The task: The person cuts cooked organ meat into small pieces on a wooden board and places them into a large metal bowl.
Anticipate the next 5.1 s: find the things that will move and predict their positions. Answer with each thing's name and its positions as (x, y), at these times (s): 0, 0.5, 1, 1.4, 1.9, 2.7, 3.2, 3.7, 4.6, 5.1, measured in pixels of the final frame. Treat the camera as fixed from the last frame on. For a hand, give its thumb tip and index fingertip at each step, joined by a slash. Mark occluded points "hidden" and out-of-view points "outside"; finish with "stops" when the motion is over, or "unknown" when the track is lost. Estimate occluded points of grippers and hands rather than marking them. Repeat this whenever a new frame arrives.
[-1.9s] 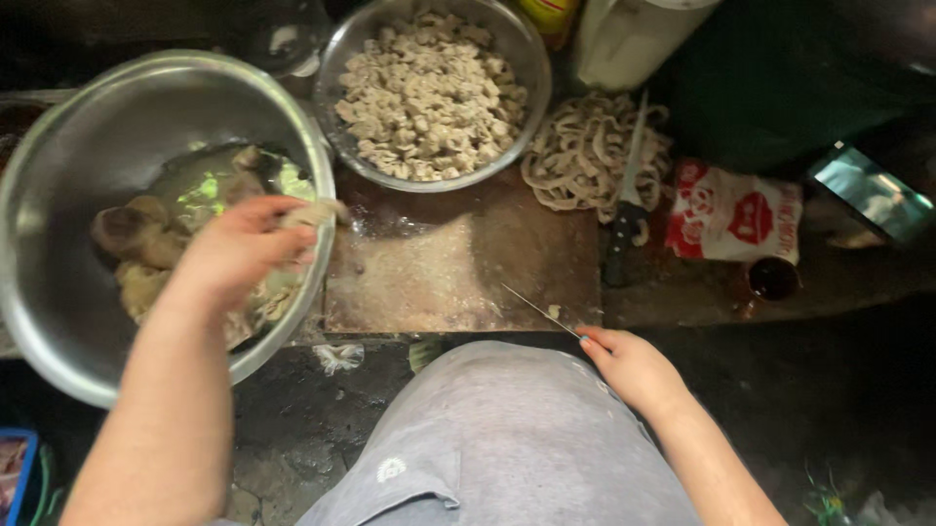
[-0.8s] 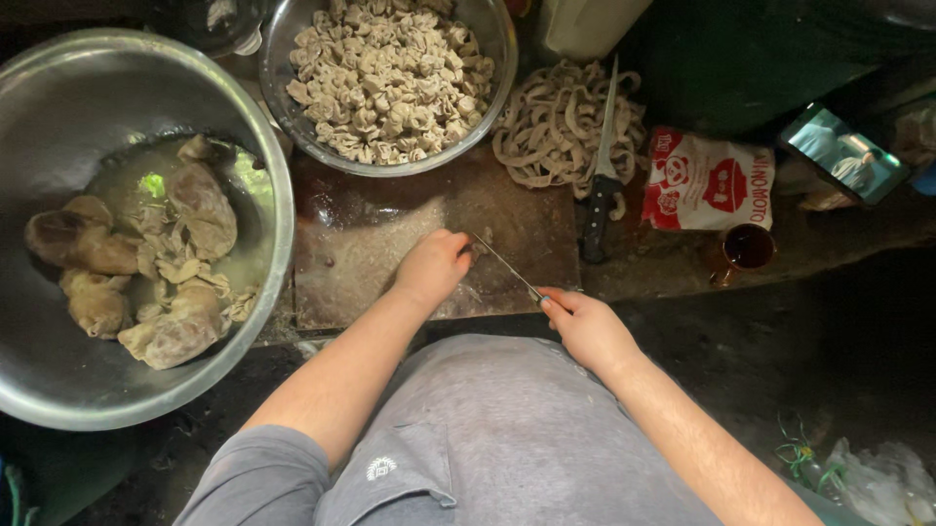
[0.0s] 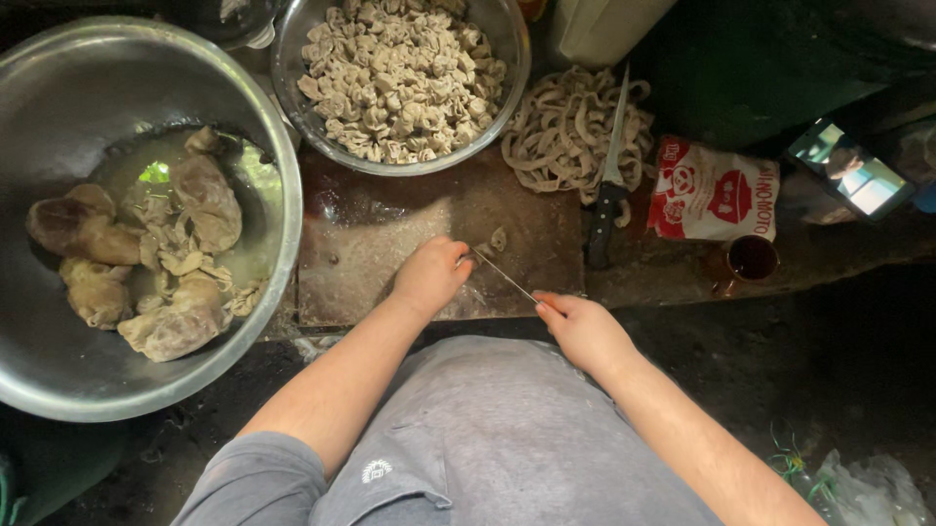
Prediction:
small knife with blue handle: (524, 292) (528, 287) (496, 275) (524, 292) (512, 296) (556, 333) (579, 341) (558, 324) (534, 317) (553, 319)
large pale chunk of organ meat: (175, 321) (175, 321) (175, 321) (175, 321) (175, 321) (175, 321) (175, 321) (175, 321) (181, 301) (208, 240)
left hand: (467, 264)/(463, 256) (448, 265)/(447, 255) (459, 273)/(456, 260) (456, 275)/(451, 266) (449, 283)/(444, 273) (454, 263)/(455, 235) (473, 247)/(484, 236) (303, 106)/(283, 64) (213, 324)/(172, 277) (203, 228)/(190, 202)
right hand: (539, 309)/(538, 295) (545, 305)/(544, 294) (513, 289)/(512, 280) (540, 310)/(540, 297) (531, 313)/(529, 304) (574, 346)/(571, 337) (598, 365)/(594, 350) (581, 347)/(577, 331) (552, 333)/(549, 321) (572, 338)/(570, 326)

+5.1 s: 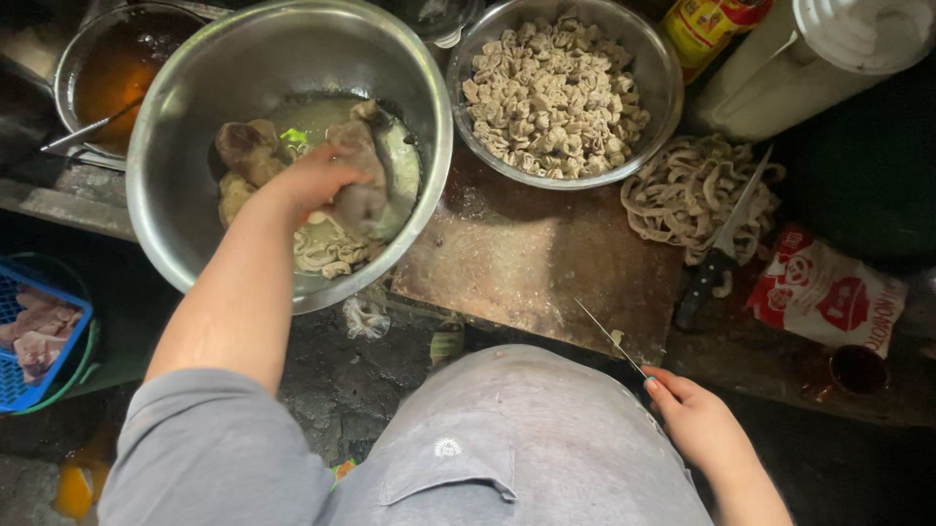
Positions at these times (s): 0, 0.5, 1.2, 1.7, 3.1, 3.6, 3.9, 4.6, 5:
small knife with blue handle: (632, 362) (636, 373) (634, 366) (633, 366) (653, 354) (666, 353) (667, 345) (624, 316) (628, 312)
strip of cooked intestine: hidden hidden hidden hidden (285, 118) (583, 253) (562, 271) (579, 265) (579, 265)
large pale chunk of organ meat: (358, 190) (392, 197) stops
left hand: (359, 179)/(351, 156) (288, 222)/(276, 210) (287, 182)/(279, 181) (299, 186)/(288, 164) (295, 114)/(291, 102) (577, 246)/(567, 232) (534, 266)/(531, 245) (570, 268)/(566, 259) (568, 268)/(566, 265)
right hand: (648, 386)/(646, 375) (650, 394)/(647, 386) (649, 390)/(645, 380) (649, 386)/(646, 375) (663, 378)/(664, 365) (672, 379)/(670, 366) (672, 381)/(671, 351) (640, 357)/(635, 329) (639, 349)/(634, 321)

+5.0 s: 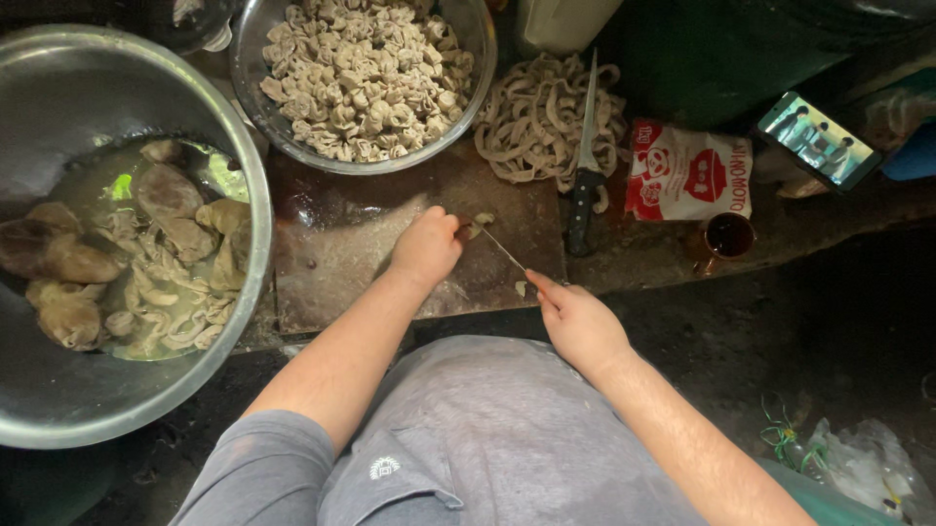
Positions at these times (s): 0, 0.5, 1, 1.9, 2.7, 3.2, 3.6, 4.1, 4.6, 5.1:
small knife with blue handle: (519, 266) (503, 248) (511, 271) (482, 257) (493, 272) (517, 266) (499, 275) (506, 276) (465, 259) (535, 303)
strip of cooked intestine: (465, 232) (463, 234) (461, 238) (451, 244) (452, 242) (457, 241) (448, 248) (447, 252) (448, 250) (438, 230)
left hand: (456, 239)/(454, 236) (454, 243)/(450, 239) (456, 245)/(449, 243) (449, 246)/(445, 242) (448, 269)/(437, 249) (440, 236)/(442, 222) (445, 257)/(443, 242) (441, 270)/(436, 248) (443, 261)/(437, 253) (426, 241)/(429, 216)
right hand: (540, 299)/(529, 272) (527, 279)/(515, 251) (535, 303)/(520, 275) (508, 289)/(494, 265) (515, 299)/(501, 275) (535, 297)/(526, 269) (528, 309)/(511, 281) (531, 304)/(514, 278) (494, 291)/(477, 265) (560, 331)/(545, 306)

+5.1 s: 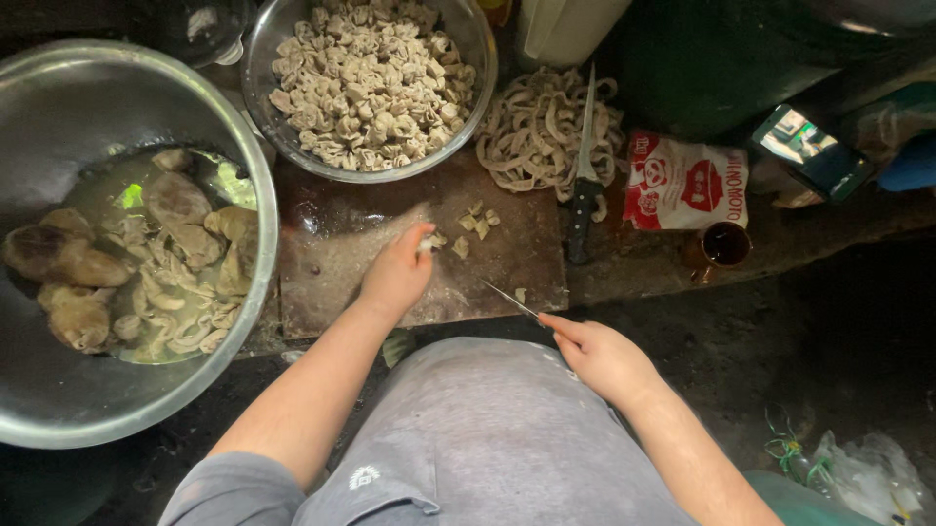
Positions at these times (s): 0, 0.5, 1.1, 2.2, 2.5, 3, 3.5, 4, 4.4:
small knife with blue handle: (532, 313) (567, 318) (567, 314) (540, 303) stops
strip of cooked intestine: (437, 241) (487, 216) (436, 196) hidden hidden hidden hidden hidden hidden
left hand: (425, 252)/(429, 228) (493, 235)/(505, 227) (443, 206)/(447, 189) (346, 235)/(343, 211) (418, 289)/(416, 266) (418, 298)/(411, 273) (324, 270)/(325, 247) (146, 291)/(122, 281) (183, 292)/(147, 287)
right hand: (557, 340)/(542, 316) (590, 347)/(577, 320) (590, 346)/(578, 318) (565, 330)/(551, 305) stops

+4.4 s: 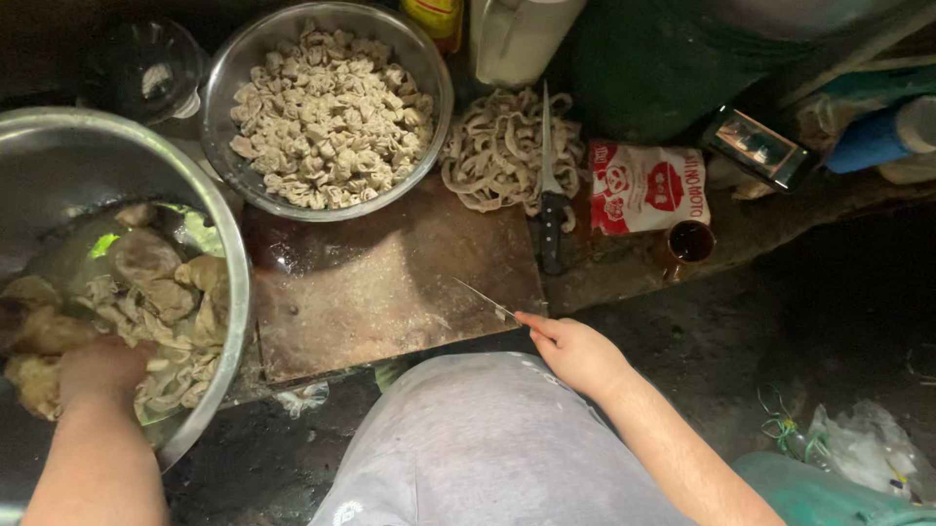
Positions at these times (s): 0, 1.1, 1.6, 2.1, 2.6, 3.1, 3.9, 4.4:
small knife with blue handle: (507, 311) (517, 315) (539, 313) (539, 312) (479, 285) (464, 279) (465, 296) (474, 292)
strip of cooked intestine: (152, 362) (23, 285) (381, 213) (418, 272) (424, 258) (419, 263) (412, 274) (414, 271)
left hand: (158, 337)/(121, 336) (12, 321)/(21, 309) (372, 225)/(366, 224) (403, 297)/(389, 281) (419, 272)/(414, 266) (417, 279)/(411, 267) (405, 286)/(403, 277) (407, 276)/(402, 268)
right hand: (532, 336)/(517, 314) (542, 338)/(526, 316) (560, 338)/(549, 312) (556, 339)/(546, 314) (504, 312)/(489, 289) (491, 307)/(475, 282) (488, 318)/(471, 296) (498, 322)/(484, 297)

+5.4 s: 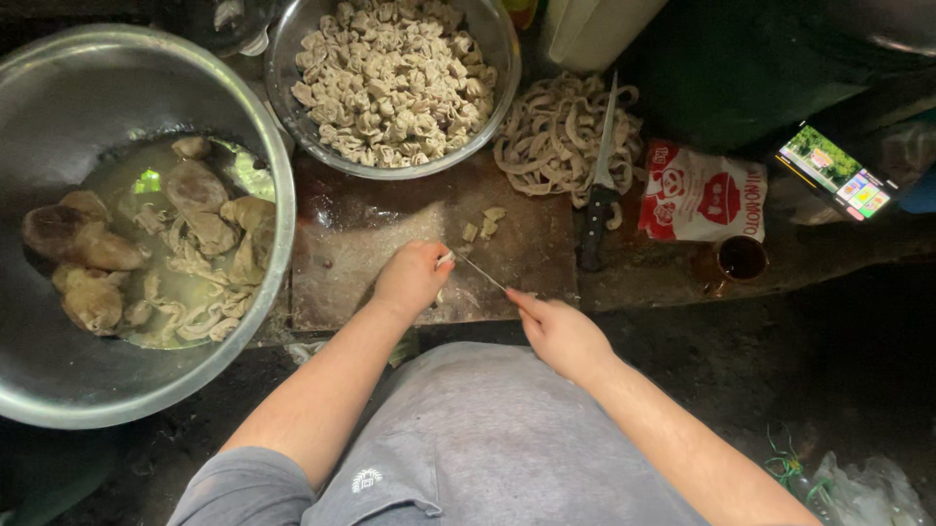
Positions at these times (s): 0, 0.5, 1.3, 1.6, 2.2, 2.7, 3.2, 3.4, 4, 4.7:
small knife with blue handle: (500, 286) (510, 286) (504, 298) (502, 290) (472, 285) (547, 325) (584, 327) (587, 320) (538, 305) (508, 305)
strip of cooked intestine: (446, 259) (447, 261) (440, 259) (444, 262) (441, 261) (469, 230) (486, 216) (474, 208) hidden hidden
left hand: (449, 265)/(444, 260) (438, 274)/(431, 265) (430, 274)/(427, 267) (424, 263)/(421, 254) (432, 278)/(427, 275) (466, 261)/(471, 218) (480, 237)/(485, 232) (479, 214)/(482, 203) (107, 197)/(78, 171) (170, 269)/(162, 272)
right hand: (519, 312)/(505, 285) (534, 319)/(519, 290) (531, 327)/(515, 302) (528, 323)/(513, 294) (499, 311)/(483, 289) (573, 354)/(558, 328) (608, 359)/(597, 330) (612, 352)/(600, 323) (561, 330)/(549, 303) (533, 328)/(522, 304)

